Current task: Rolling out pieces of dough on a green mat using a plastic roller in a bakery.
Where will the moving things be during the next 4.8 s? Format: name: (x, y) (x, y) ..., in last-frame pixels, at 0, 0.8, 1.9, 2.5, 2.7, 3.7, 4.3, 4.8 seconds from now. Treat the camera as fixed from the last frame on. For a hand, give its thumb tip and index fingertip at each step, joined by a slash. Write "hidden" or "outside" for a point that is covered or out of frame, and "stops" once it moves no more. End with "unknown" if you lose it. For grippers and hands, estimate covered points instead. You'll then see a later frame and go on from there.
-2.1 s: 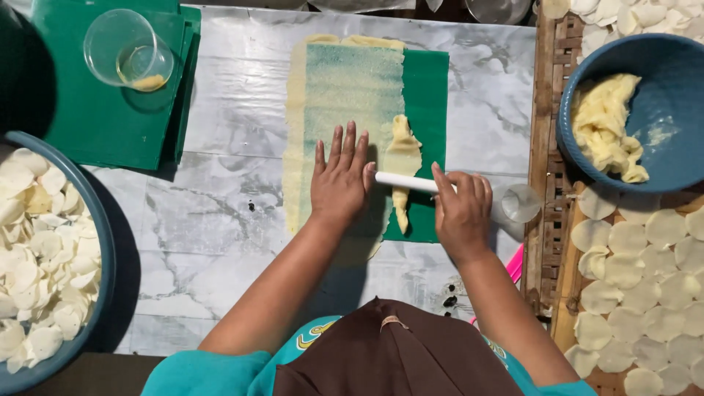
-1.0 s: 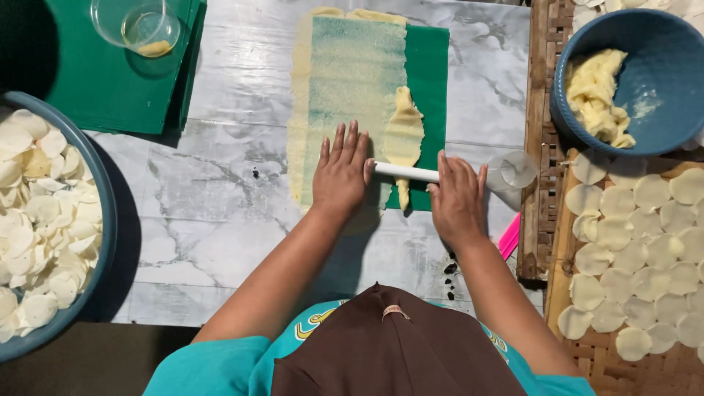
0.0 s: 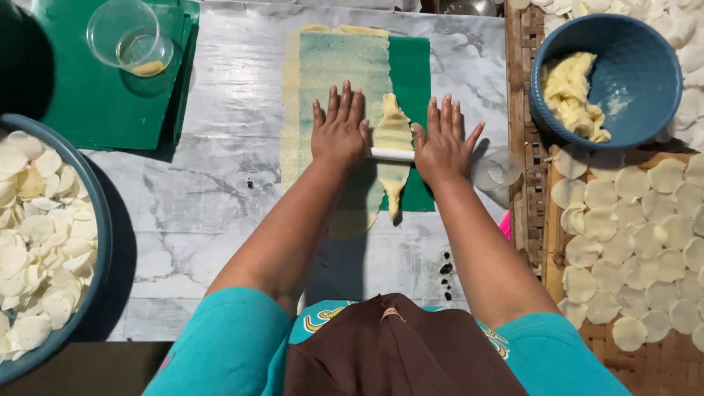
white plastic roller: (392, 155) (383, 167) (381, 186) (383, 214) (379, 197) (374, 216) (379, 150) (378, 144)
left hand: (368, 119)/(358, 90) (356, 141)/(346, 108) (358, 165)/(351, 133) (353, 205)/(348, 176) (353, 169)/(345, 141) (334, 222)/(337, 203) (355, 115)/(338, 86) (359, 126)/(348, 101)
right hand: (413, 126)/(434, 100) (407, 148)/(418, 119) (402, 180)/(418, 149) (411, 226)/(411, 199) (404, 187)/(418, 159) (420, 223)/(415, 200) (401, 123)/(422, 95) (394, 130)/(420, 101)

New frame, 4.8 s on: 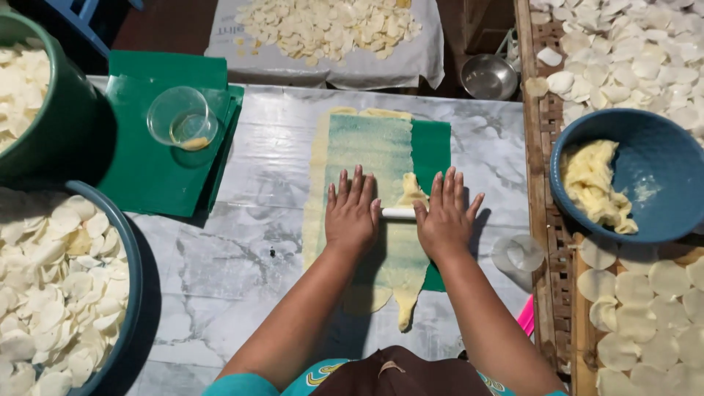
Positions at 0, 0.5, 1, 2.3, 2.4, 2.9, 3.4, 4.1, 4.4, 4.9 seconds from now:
white plastic roller: (398, 212) (396, 213) (395, 217) (405, 199) (406, 201) (397, 177) (401, 187) (406, 160) (407, 165) (402, 153)
left hand: (380, 197)/(369, 171) (381, 204)/(377, 177) (373, 215)/(367, 183) (380, 174)/(367, 146) (383, 171)/(367, 143) (377, 154)/(368, 129) (373, 178)/(364, 148) (376, 130)/(363, 100) (379, 127)/(362, 98) (377, 123)/(363, 96)
right hand: (414, 199)/(439, 172) (410, 209)/(439, 181) (407, 219)/(430, 185) (429, 217)/(434, 198) (440, 213)/(434, 195) (417, 174)/(438, 147) (417, 190)/(444, 159) (408, 137)/(427, 132) (446, 175)/(441, 162) (421, 147)/(442, 125)

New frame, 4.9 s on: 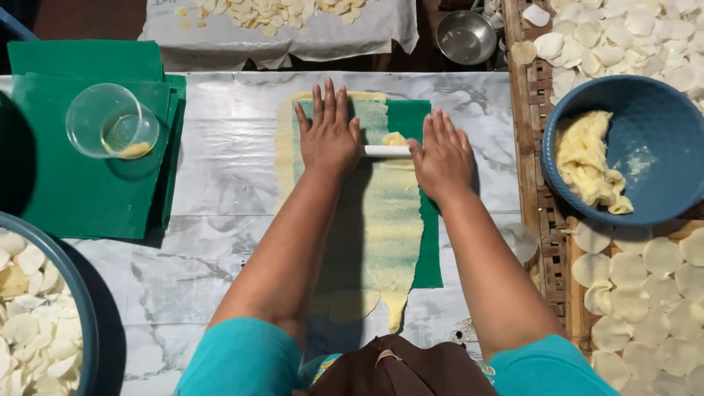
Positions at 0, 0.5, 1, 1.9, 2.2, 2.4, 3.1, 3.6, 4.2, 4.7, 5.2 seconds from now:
white plastic roller: (388, 151) (398, 166) (396, 170) (398, 136) (397, 119) (393, 119) (393, 108) (396, 115) (394, 99) (395, 163) (396, 190)
left hand: (359, 119)/(342, 89) (366, 157)/(353, 123) (364, 165)/(349, 132) (366, 97)/(343, 65) (358, 83)/(340, 55) (358, 87)/(340, 56) (357, 72)/(340, 43) (365, 85)/(347, 52) (358, 97)/(354, 89) (375, 141)/(357, 128) (366, 185)/(353, 152)
right hand: (409, 143)/(430, 117) (413, 174)/(442, 140) (413, 188)/(437, 150) (426, 145)/(424, 126) (421, 131)/(429, 91) (419, 113)/(438, 83) (417, 79)/(443, 56) (417, 97)/(451, 70) (443, 59)/(454, 37) (418, 121)/(435, 91) (411, 186)/(431, 153)

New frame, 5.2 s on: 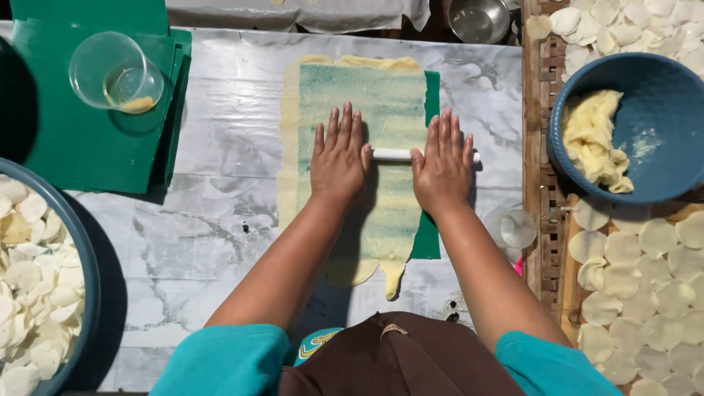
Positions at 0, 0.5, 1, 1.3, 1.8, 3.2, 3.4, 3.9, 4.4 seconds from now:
white plastic roller: (398, 154) (400, 180) (400, 194) (399, 207) (405, 228) (425, 271) (414, 264) (330, 266) (259, 247)
pink spatula: (519, 266) (519, 266) (519, 266) (519, 266) (519, 266) (532, 322) (528, 311) (498, 311) (298, 343)
left hand: (369, 147)/(358, 114) (370, 153)/(358, 119) (367, 152)/(351, 117) (368, 191)/(354, 155) (375, 214)/(365, 178) (385, 278)/(382, 271) (374, 282)/(373, 273) (306, 307)/(297, 294) (245, 293)/(238, 288)
right hand: (414, 151)/(435, 118) (424, 153)/(437, 123) (421, 156)/(438, 125) (415, 189)/(428, 157) (411, 213)/(418, 182) (498, 314)/(518, 307) (500, 315)/(518, 304) (500, 328)/(513, 313) (361, 288)/(335, 276)

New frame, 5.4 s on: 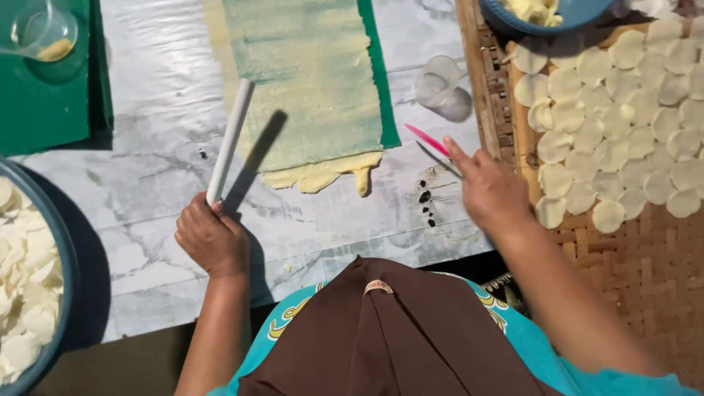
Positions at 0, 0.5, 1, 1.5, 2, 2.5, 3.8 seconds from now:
white plastic roller: (225, 154) (231, 164) (231, 161) (239, 152) (215, 150) (255, 143) (335, 118)
pink spatula: (431, 142) (438, 161) stops
small translucent plastic cup: (439, 81) (447, 79) (465, 124) (456, 121) (456, 121) (456, 121) (443, 109)
strip of yellow dough: (343, 171) (343, 171) (343, 171) (353, 169) (367, 173) (424, 162) (379, 118)
left hand: (220, 202)/(211, 195) (224, 210)/(214, 203) (226, 208)/(214, 199) (227, 200)/(219, 188) (197, 200)/(193, 190) (226, 191)/(222, 175) (291, 143)/(289, 120)
right hand: (467, 174)/(440, 144) (429, 116)/(431, 79) (457, 151)/(462, 125) (359, 187)/(374, 174) (385, 180)/(392, 160) (430, 172)/(433, 140) (431, 129)/(449, 104)

